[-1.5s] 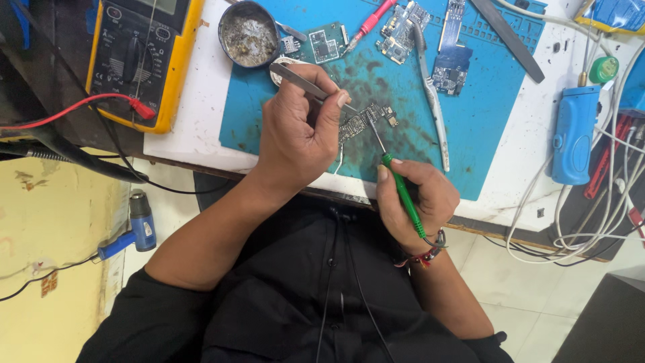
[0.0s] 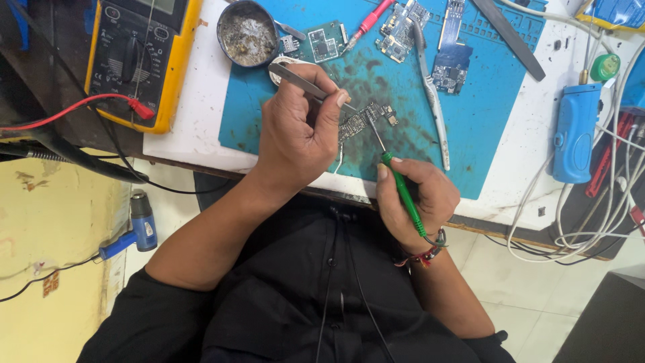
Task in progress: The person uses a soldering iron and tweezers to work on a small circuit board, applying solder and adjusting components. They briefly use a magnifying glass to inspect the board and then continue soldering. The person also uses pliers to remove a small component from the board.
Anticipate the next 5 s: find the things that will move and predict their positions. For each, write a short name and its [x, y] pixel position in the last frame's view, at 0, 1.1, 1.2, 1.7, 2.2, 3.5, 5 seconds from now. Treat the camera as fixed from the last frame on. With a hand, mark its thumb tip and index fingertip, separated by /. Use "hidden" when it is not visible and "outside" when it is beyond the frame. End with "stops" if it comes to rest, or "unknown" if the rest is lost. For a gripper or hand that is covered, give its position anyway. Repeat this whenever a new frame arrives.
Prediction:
metal tweezers: [315, 90] [316, 89] [316, 89] [311, 88] [305, 86] [302, 84] [312, 132]
left hand: [342, 91]/[331, 85] [342, 91]/[331, 86] [342, 91]/[331, 85] [341, 91]/[327, 83] [336, 88]/[321, 78] [334, 86]/[320, 78] [346, 128]/[343, 115]
right hand: [386, 165]/[398, 163] [386, 165]/[398, 163] [386, 164]/[397, 162] [387, 165]/[399, 163] [381, 169]/[393, 167] [389, 171]/[400, 167] [399, 173]/[408, 162]

